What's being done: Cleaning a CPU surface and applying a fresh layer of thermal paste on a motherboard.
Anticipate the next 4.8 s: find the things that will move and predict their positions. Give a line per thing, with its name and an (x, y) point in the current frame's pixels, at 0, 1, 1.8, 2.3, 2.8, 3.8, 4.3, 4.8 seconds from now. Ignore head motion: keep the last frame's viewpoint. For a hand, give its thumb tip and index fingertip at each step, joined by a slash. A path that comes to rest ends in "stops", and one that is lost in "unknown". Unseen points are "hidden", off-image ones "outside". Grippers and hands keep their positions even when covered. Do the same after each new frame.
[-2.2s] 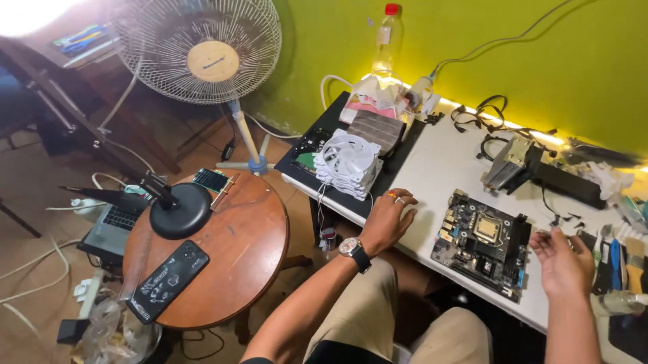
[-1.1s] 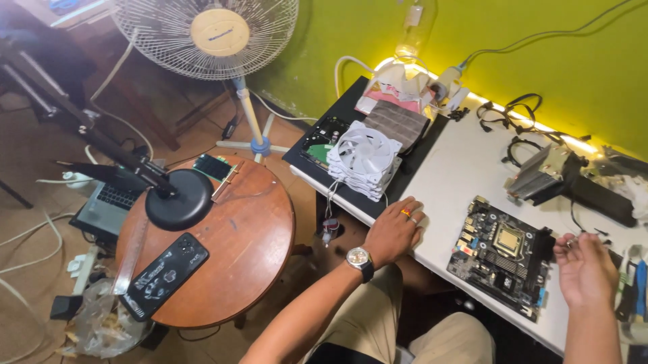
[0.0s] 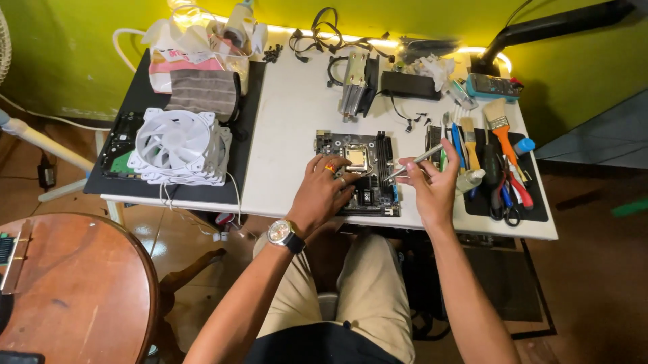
silver precision screwdriver: (417, 161) (396, 168) (389, 165) stops
right hand: (412, 164)/(446, 140) (391, 174)/(410, 148) (385, 173)/(397, 149) (388, 171)/(395, 147) (382, 172)/(389, 149) (383, 168)/(396, 153) (381, 170)/(388, 154) (382, 171)/(393, 156)

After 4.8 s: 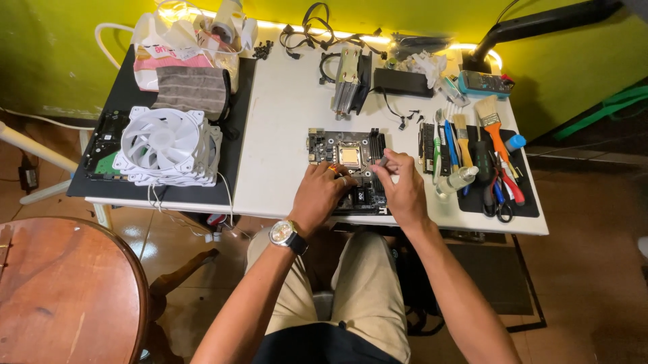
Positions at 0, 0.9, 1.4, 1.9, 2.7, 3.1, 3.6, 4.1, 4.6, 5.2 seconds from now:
silver precision screwdriver: (381, 163) (379, 163) (380, 159) (381, 162) (384, 164) (384, 161) (385, 161) (403, 178) (393, 177) (402, 167)
left hand: (351, 183)/(350, 188) (350, 183)/(351, 186) (350, 183)/(351, 186) (350, 184)/(351, 186) (349, 184)/(350, 188) (349, 185)/(352, 185) (347, 184)/(351, 186) (345, 186)/(354, 183) (351, 186)/(357, 181) (346, 187)/(351, 174)
right hand: (377, 168)/(388, 153) (374, 168)/(386, 154) (380, 164)/(383, 149) (376, 166)/(388, 153) (381, 169)/(392, 157) (380, 169)/(393, 152) (381, 167)/(393, 155) (404, 173)/(416, 150) (384, 182)/(386, 176) (401, 173)/(399, 165)

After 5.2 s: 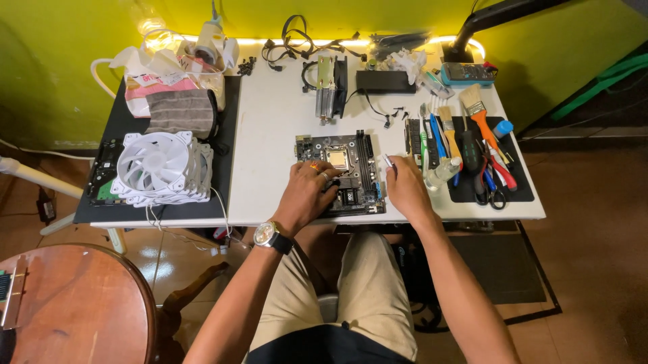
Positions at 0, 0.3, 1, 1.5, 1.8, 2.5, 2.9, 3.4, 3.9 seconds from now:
left hand: (337, 189)/(339, 176) (322, 192)/(324, 179) stops
right hand: (390, 169)/(388, 162) (389, 163)/(392, 150) (359, 187)/(355, 177) stops

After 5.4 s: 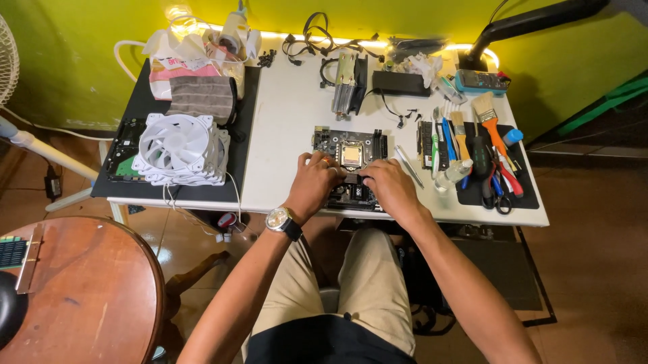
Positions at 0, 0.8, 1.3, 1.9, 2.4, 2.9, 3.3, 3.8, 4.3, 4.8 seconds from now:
black motherboard with CPU: (350, 170) (350, 170) (350, 170) (350, 170) (350, 170) (350, 170) (350, 170) (351, 172) (349, 170) (363, 153)
left hand: (342, 180)/(343, 177) (343, 183)/(346, 175) (344, 177)/(344, 175) (341, 178)/(342, 175) (335, 186)/(338, 182) (336, 193)/(343, 192) (321, 163)/(318, 154) (318, 170)/(313, 160) (316, 173)/(305, 147) (319, 158)/(316, 146)
right hand: (367, 182)/(362, 178) (368, 183)/(361, 177) (367, 177)/(363, 176) (370, 177)/(362, 175) (371, 183)/(364, 177) (391, 192)/(384, 185) (398, 180)/(397, 174) (382, 182)/(390, 177) (380, 180)/(391, 173) (392, 176)/(406, 154)

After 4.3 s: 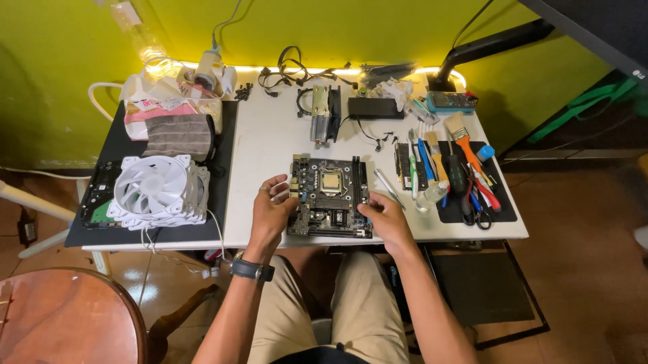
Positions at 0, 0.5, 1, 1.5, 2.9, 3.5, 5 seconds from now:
black motherboard with CPU: (330, 196) (342, 179) (338, 180) (339, 189) (337, 191) (330, 199) (319, 205)
left hand: (296, 203)/(284, 178) (298, 188)/(294, 176) (294, 190)/(293, 177) (296, 196)/(295, 183) (291, 196)/(293, 185) (290, 201)/(290, 193) (293, 201)/(279, 200)
right hand: (361, 204)/(372, 196) (371, 200)/(384, 177) (371, 203)/(377, 183) (366, 199)/(376, 191) (370, 190)/(377, 184) (359, 191)/(369, 191) (482, 154)/(491, 142)

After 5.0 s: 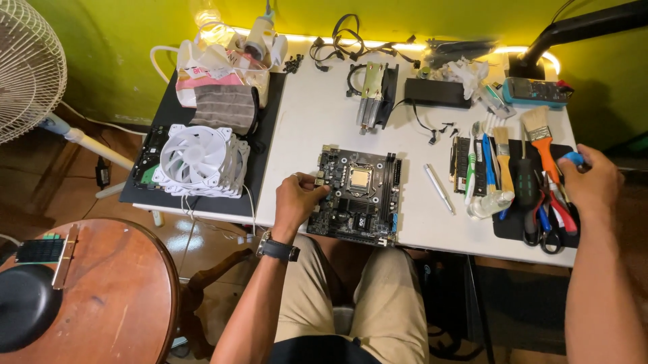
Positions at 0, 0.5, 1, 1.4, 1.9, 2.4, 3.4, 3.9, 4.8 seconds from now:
small thermal paste jar with blue lid: (573, 161) (575, 165) (573, 180) (444, 214) (322, 208) (286, 209) (277, 197) (301, 197) (365, 202)
left hand: (329, 188)/(316, 184) (366, 180)/(344, 163) (447, 195)/(444, 182) (442, 222)/(441, 192) (321, 220)/(326, 194) (281, 222)/(283, 195) (278, 207)/(276, 186) (300, 211)/(299, 178) (367, 222)/(354, 174)
right hand: (563, 160)/(578, 147) (562, 169)/(587, 154) (564, 189)/(585, 171) (433, 227)/(450, 197) (327, 225)/(329, 202) (290, 226)/(292, 206) (280, 210)/(278, 192) (301, 205)/(307, 191) (357, 210)/(369, 194)

